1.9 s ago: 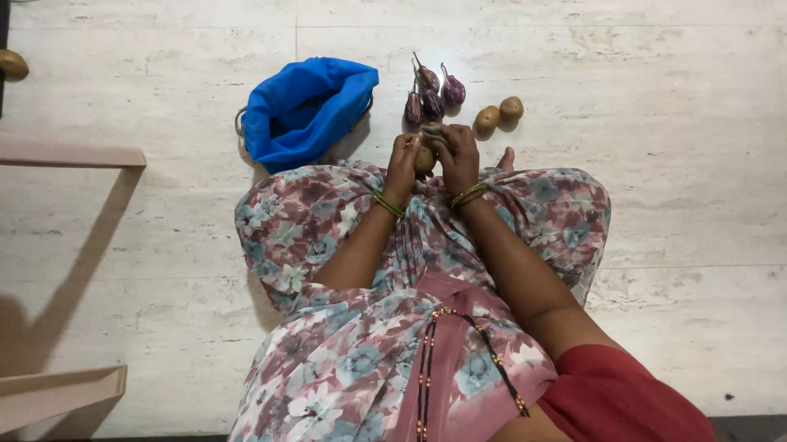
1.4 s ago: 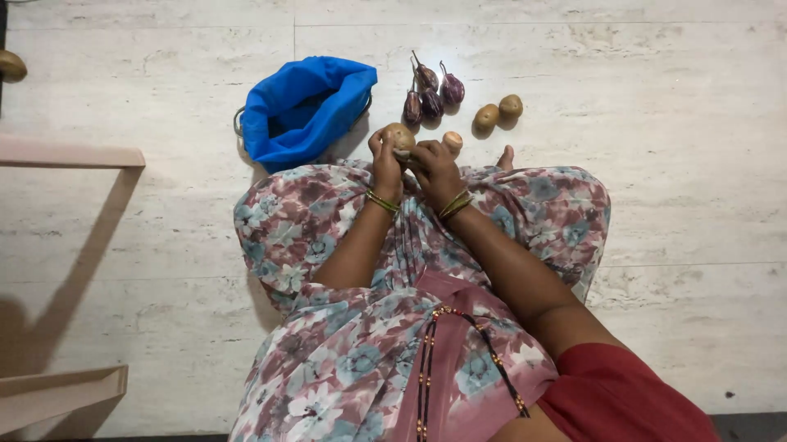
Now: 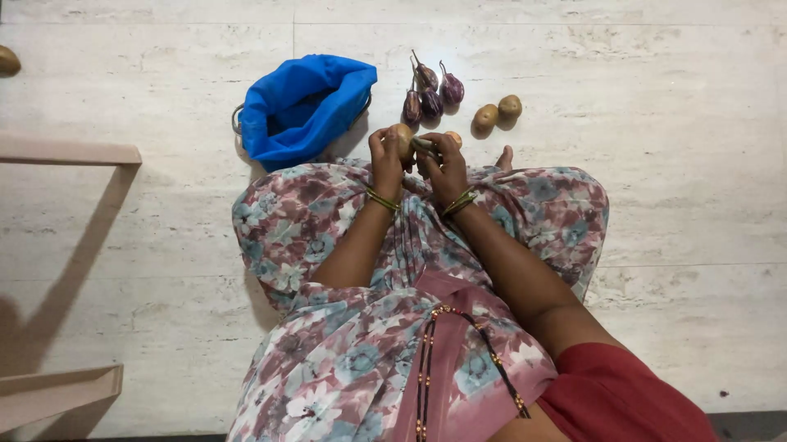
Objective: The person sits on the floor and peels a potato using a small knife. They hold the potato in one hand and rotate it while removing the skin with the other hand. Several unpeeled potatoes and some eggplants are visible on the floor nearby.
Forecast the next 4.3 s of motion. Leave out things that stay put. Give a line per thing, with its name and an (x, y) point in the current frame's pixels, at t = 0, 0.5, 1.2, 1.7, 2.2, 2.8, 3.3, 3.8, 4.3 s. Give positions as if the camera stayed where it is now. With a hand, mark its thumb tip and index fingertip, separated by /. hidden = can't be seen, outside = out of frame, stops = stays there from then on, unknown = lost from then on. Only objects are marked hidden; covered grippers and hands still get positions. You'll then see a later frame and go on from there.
light brown potato: (402, 139) (422, 154) (424, 156) (412, 154) (406, 144) (420, 156) (405, 146) (407, 148) (411, 152)
small grey peeling tool: (423, 145) (440, 136) (437, 135) (424, 145) (418, 149) (439, 136) (426, 146) (426, 146) (432, 140)
left hand: (388, 130)/(390, 130) (416, 138)/(419, 137) (421, 142)/(423, 139) (405, 134)/(417, 134) (394, 134)/(403, 135) (413, 138)/(420, 140) (395, 130)/(403, 135) (394, 130)/(406, 135) (401, 133)/(417, 142)
right hand: (424, 154)/(423, 138) (438, 140)/(438, 125) (437, 142)/(436, 125) (428, 152)/(427, 137) (421, 159)/(420, 141) (435, 141)/(434, 126) (423, 153)/(423, 139) (424, 152)/(424, 138) (429, 147)/(429, 132)

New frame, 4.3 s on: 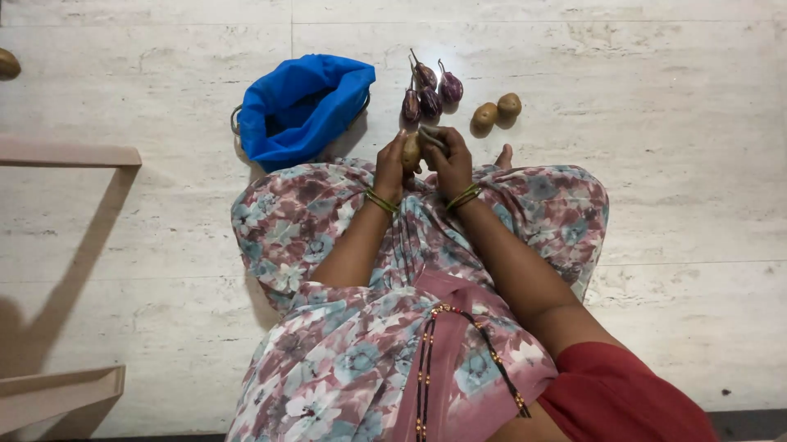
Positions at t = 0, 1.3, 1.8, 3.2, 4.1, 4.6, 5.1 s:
light brown potato: (411, 151) (402, 143) (409, 153) (414, 153) (416, 155) (408, 153) (398, 141)
small grey peeling tool: (432, 139) (408, 156) (421, 146) (432, 137) (435, 136) (427, 143) (407, 154)
left hand: (400, 132)/(416, 141) (387, 129)/(401, 137) (398, 129)/(410, 141) (409, 135)/(415, 144) (413, 139)/(416, 141) (402, 136)/(404, 140) (389, 130)/(394, 137)
right hand: (428, 146)/(428, 131) (412, 165)/(413, 148) (421, 155)/(417, 139) (432, 143)/(430, 129) (432, 142)/(432, 129) (427, 149)/(428, 136) (412, 165)/(409, 149)

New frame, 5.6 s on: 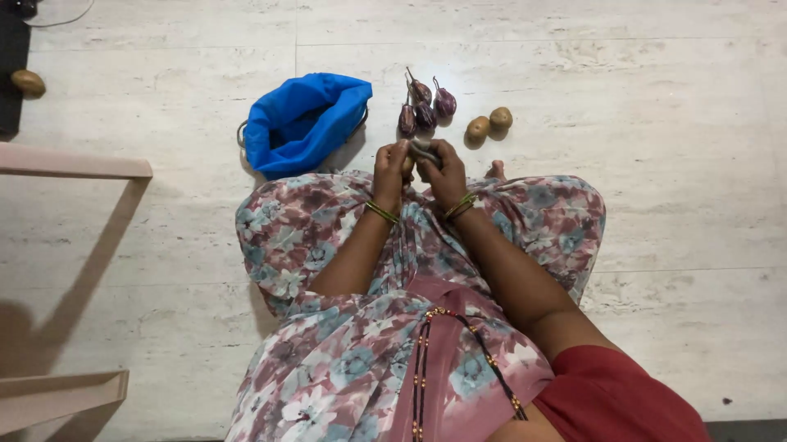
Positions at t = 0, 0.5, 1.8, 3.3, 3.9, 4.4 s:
light brown potato: (407, 163) (409, 139) (416, 163) (413, 166) (408, 158) (401, 152)
small grey peeling tool: (423, 151) (408, 155) (427, 146) (424, 152) (418, 156) (412, 156)
left hand: (401, 143)/(404, 149) (391, 138)/(407, 138) (409, 139)/(418, 151) (408, 147)/(409, 148) (406, 143)/(400, 144) (399, 138)/(391, 139)

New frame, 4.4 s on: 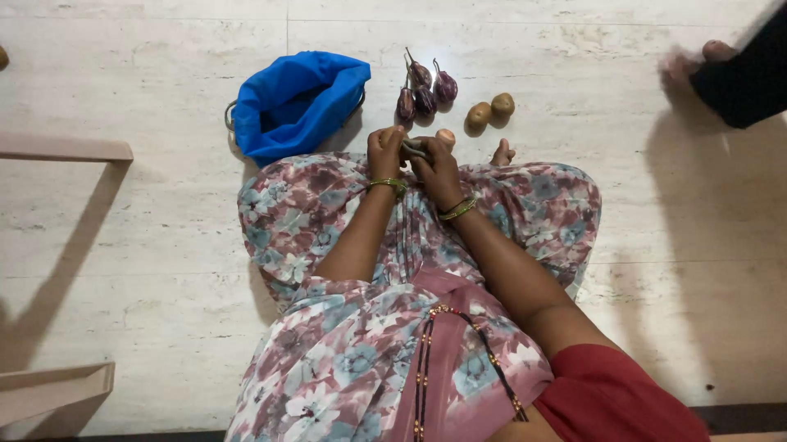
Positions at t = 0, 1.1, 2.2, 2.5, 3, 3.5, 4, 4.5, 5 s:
light brown potato: (401, 142) (413, 148) (407, 139) (417, 148) (410, 142) (403, 137) (417, 149) (413, 150) (409, 136)
small grey peeling tool: (413, 147) (431, 142) (415, 150) (436, 137) (424, 146) (414, 150) (437, 138) (423, 143) (416, 149)
left hand: (400, 128)/(392, 130) (407, 126)/(417, 143) (395, 127)/(408, 135) (408, 131)/(419, 141) (401, 125)/(411, 138) (391, 126)/(402, 135) (407, 129)/(418, 139) (405, 128)/(417, 135) (394, 123)/(406, 124)
right hand: (415, 158)/(415, 142) (427, 150)/(429, 132) (418, 160)/(415, 144) (432, 144)/(432, 130) (424, 154)/(421, 139) (418, 162)/(414, 144) (433, 146)/(432, 130) (427, 153)/(425, 137) (417, 160)/(415, 143)

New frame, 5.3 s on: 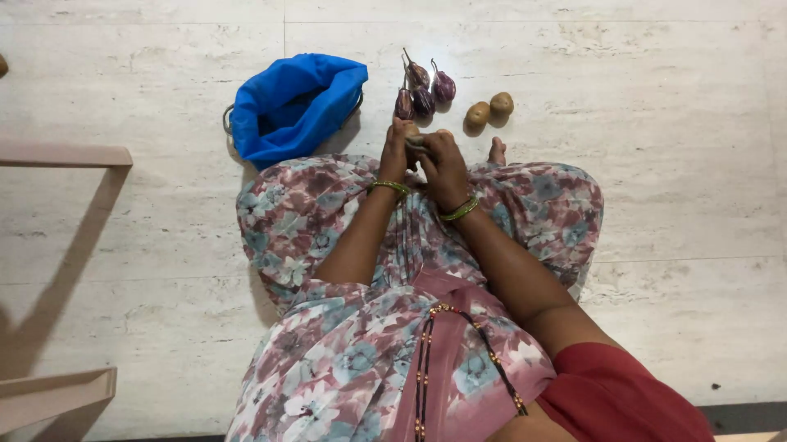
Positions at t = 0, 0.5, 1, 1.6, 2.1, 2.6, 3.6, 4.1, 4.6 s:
light brown potato: (409, 133) (406, 133) (422, 154) (398, 134) (404, 131) (410, 140) (398, 137) (410, 146) (411, 147)
small grey peeling tool: (417, 145) (412, 149) (432, 132) (404, 154) (406, 154) (430, 134) (413, 147) (432, 133) (431, 135)
left hand: (394, 121)/(411, 124) (391, 119)/(399, 117) (417, 126)/(429, 134) (373, 116)/(400, 122) (385, 118)/(403, 119) (399, 125)/(413, 124) (388, 127)/(388, 129) (401, 130)/(408, 133) (406, 129)/(416, 137)
right hand: (421, 154)/(418, 138) (414, 160)/(412, 144) (432, 140)/(433, 124) (413, 162)/(405, 146) (417, 161)/(407, 143) (429, 142)/(428, 126) (414, 156)/(411, 141) (428, 141)/(427, 124) (430, 143)/(432, 126)

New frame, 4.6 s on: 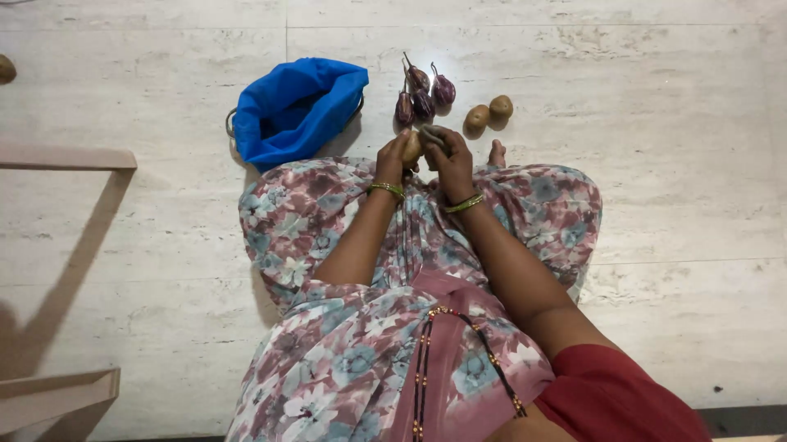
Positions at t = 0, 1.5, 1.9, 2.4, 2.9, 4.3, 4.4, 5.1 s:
small grey peeling tool: (430, 136) (433, 132) (410, 149) (430, 133) (434, 132) (445, 129) stops
right hand: (429, 145)/(431, 127) (431, 140)/(430, 125) (412, 158)/(409, 143) (428, 142)/(427, 125) (431, 139)/(433, 123) (443, 130)/(443, 113) (442, 131)/(441, 114) (438, 135)/(436, 123)

